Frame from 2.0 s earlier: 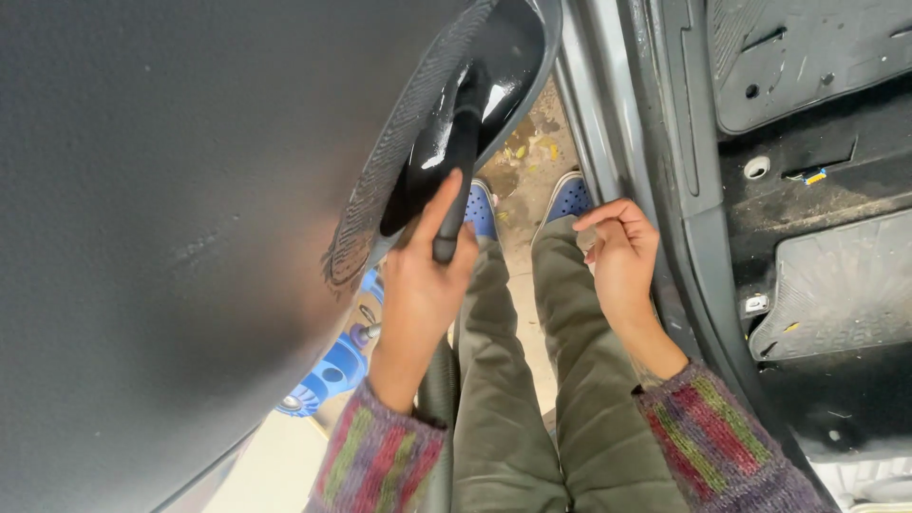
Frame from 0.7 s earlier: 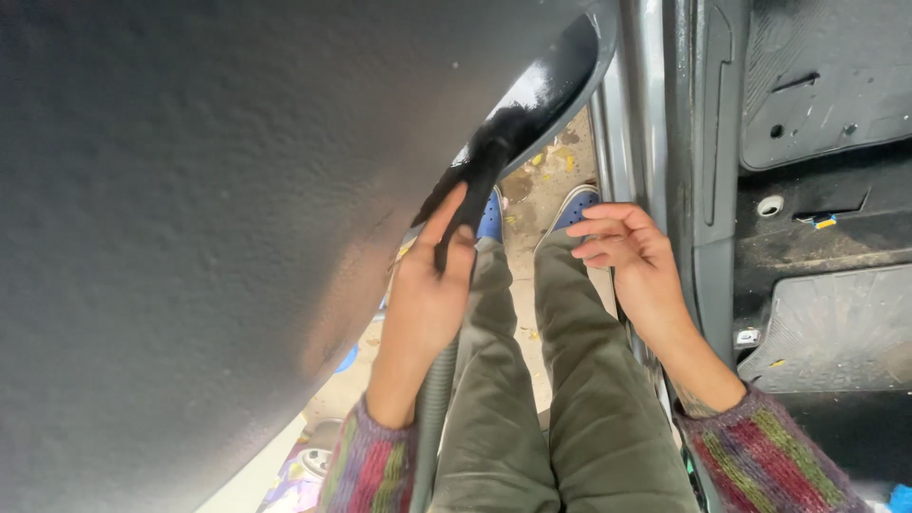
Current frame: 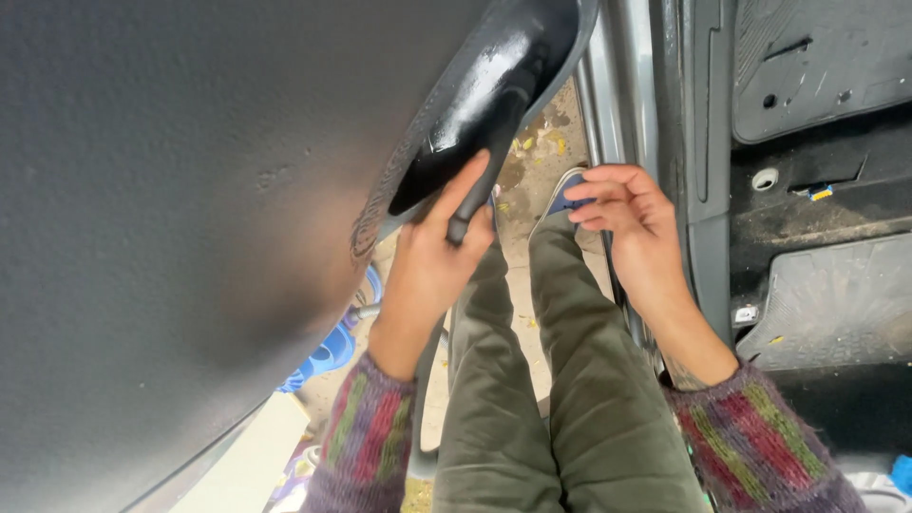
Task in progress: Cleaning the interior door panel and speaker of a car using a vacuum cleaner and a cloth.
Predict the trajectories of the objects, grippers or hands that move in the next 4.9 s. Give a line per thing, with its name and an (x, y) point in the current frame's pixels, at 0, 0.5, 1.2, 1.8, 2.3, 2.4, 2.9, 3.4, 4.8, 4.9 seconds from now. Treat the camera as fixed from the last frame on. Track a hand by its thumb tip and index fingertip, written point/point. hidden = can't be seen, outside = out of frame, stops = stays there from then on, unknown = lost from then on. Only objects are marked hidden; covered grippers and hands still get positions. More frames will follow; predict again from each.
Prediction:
black vacuum nozzle with grey hose: (487, 157) (456, 178) (541, 127) (552, 97) (543, 105) (513, 154) (535, 160) (574, 128) (542, 127) (564, 126)
left hand: (476, 224)/(470, 166) (462, 240)/(453, 185) (569, 186)/(561, 124) (525, 97)/(512, 79) (528, 113)/(530, 105) (507, 152)/(511, 143) (516, 161)/(513, 148) (573, 186)/(583, 113) (537, 32)/(556, 52) (540, 40)/(562, 51)
right hand: (609, 201)/(591, 178) (612, 199)/(596, 174) (619, 172)/(603, 146) (700, 107)/(688, 81) (710, 130)/(698, 112) (720, 131)/(705, 107) (749, 128)/(732, 102) (696, 144)/(675, 115) (635, 158)/(651, 111) (637, 161)/(650, 113)

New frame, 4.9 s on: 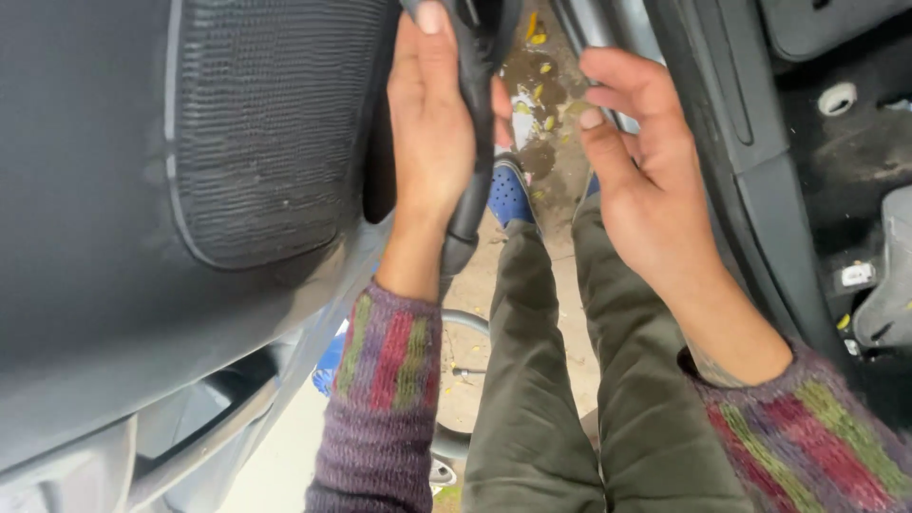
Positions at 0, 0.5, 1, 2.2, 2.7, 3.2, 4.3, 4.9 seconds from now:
black vacuum nozzle with grey hose: (479, 107) (425, 135) (423, 143) (460, 127) (392, 219) (393, 247) (404, 280) (420, 268)
left hand: (405, 24)/(458, 27) (317, 74)/(405, 42) (318, 103)/(400, 53) (366, 34)/outside (288, 200)/(376, 141) (271, 215)/(358, 141) (316, 262)/(367, 197) (351, 256)/(389, 210)
right hand: (582, 123)/(584, 65) (546, 148)/(540, 96) (514, 154)/(505, 84) (725, 123)/(634, 60) (468, 205)/(435, 136) (459, 254)/(426, 178) (525, 266)/(495, 224) (550, 235)/(526, 195)

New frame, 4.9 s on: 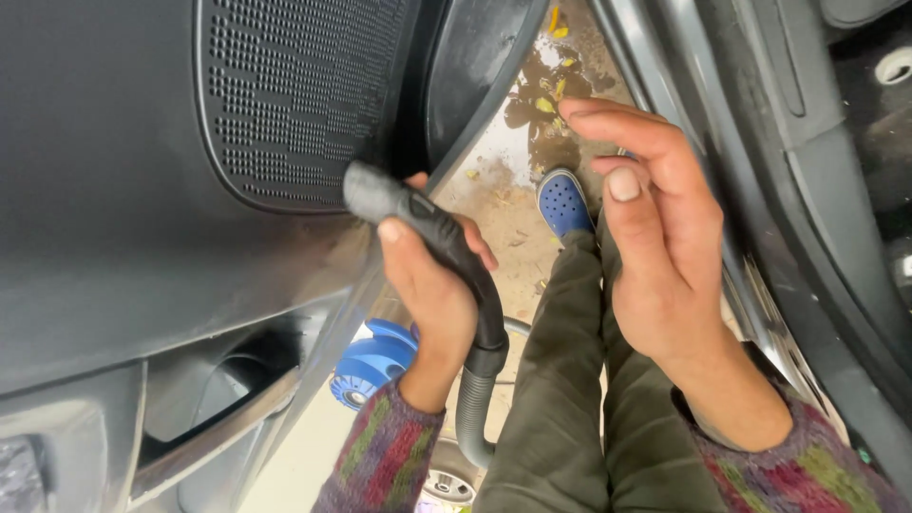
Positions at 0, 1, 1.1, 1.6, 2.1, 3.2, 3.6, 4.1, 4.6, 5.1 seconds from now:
black vacuum nozzle with grey hose: (453, 245) (443, 192) (447, 187) (454, 161) (482, 117) (494, 43) (506, 20) (476, 25) outside (413, 128)
left hand: (380, 229)/(419, 184) (370, 167)/(422, 115) (367, 167)/(417, 114) (370, 123)/(422, 79) (393, 73)/(456, 41) outside outside outside (375, 303)/(366, 291) (371, 370)/(356, 378)
right hand: (618, 171)/(584, 134) (617, 163)/(589, 124) (599, 163)/(580, 120) (563, 184)/(548, 133) (543, 181)/(536, 124) (576, 168)/(561, 100) (581, 158)/(569, 92) (488, 59)/outside (343, 130)/outside (342, 217)/(336, 103)

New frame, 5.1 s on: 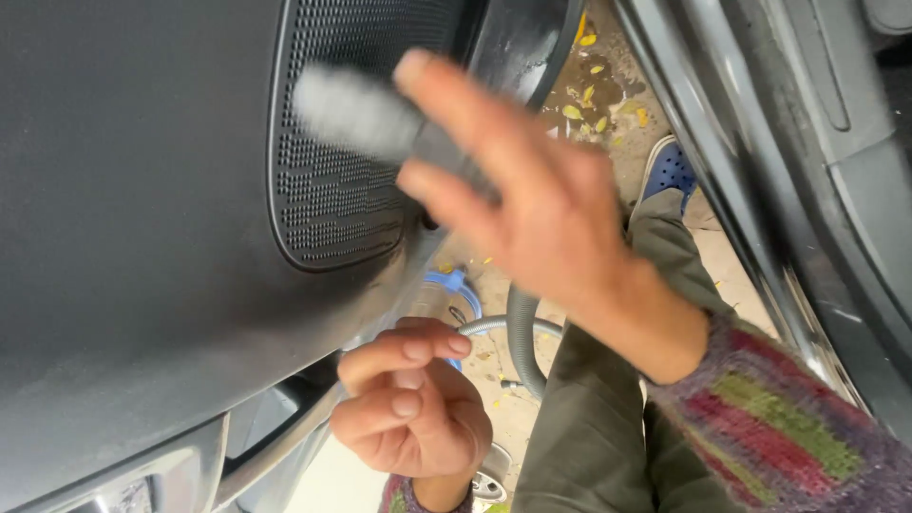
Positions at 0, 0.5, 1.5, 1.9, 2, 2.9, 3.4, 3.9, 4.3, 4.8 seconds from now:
black vacuum nozzle with grey hose: (456, 154) (417, 266) (438, 267) (455, 235) (448, 256) (493, 174) (498, 163) (504, 141) (486, 191) (501, 138)
left hand: (414, 379)/(400, 387) (441, 359)/(444, 369) (429, 329)/(438, 346) (431, 342)/(438, 348) (433, 343)/(437, 348) (437, 359)/(432, 367) (431, 357)/(430, 362) (449, 355)/(458, 367) (388, 349)/(428, 344) (377, 350)/(432, 328)
right hand: (387, 236)/(386, 136) (398, 265)/(379, 188) (420, 274)/(405, 203) (433, 244)/(432, 177) (434, 265)/(425, 203) (460, 186)/(464, 144) (459, 164)/(463, 123) (465, 142)/(467, 103) (461, 162)/(462, 108) (483, 114)/(485, 70)

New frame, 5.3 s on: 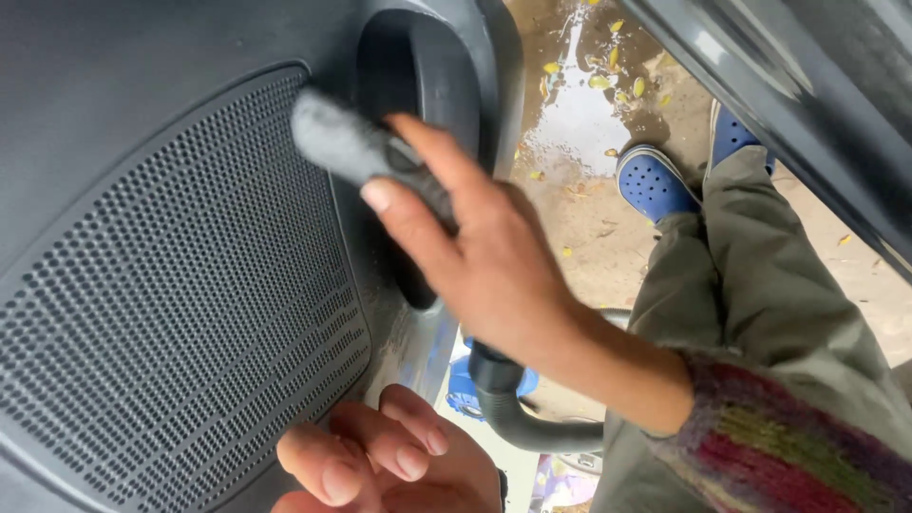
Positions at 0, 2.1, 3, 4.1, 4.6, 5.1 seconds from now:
black vacuum nozzle with grey hose: (428, 192) outside outside outside outside outside
left hand: outside/(365, 492) outside outside outside outside outside

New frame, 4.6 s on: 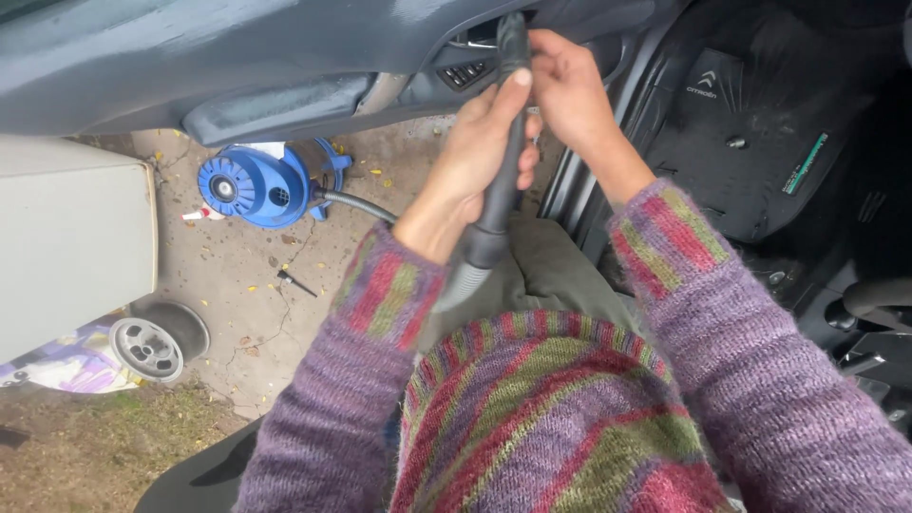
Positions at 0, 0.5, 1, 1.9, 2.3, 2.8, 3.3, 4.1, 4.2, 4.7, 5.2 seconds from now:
black vacuum nozzle with grey hose: (510, 121) (565, 85) (517, 124) (511, 123) (491, 50) outside (156, 104) outside outside outside outside
chrome door release lever: (484, 44) (469, 48) (473, 42) (491, 39) (509, 33) stops
left hand: (523, 75)/(530, 98) (516, 21)/(538, 45) (521, 94)/(537, 100) (528, 149)/(514, 112) outside (542, 72)/outside (198, 190)/(146, 75) outside outside outside (343, 76)/outside
right hand: (524, 69)/(510, 39) (568, 83)/(550, 72) (520, 74)/(502, 42) (541, 86)/(509, 30) (513, 185)/(507, 107) (517, 136)/(546, 24) (379, 154)/(352, 83) (190, 222)/(158, 161) (189, 224)/(159, 166) (257, 231)/(236, 173) (483, 214)/(487, 153)

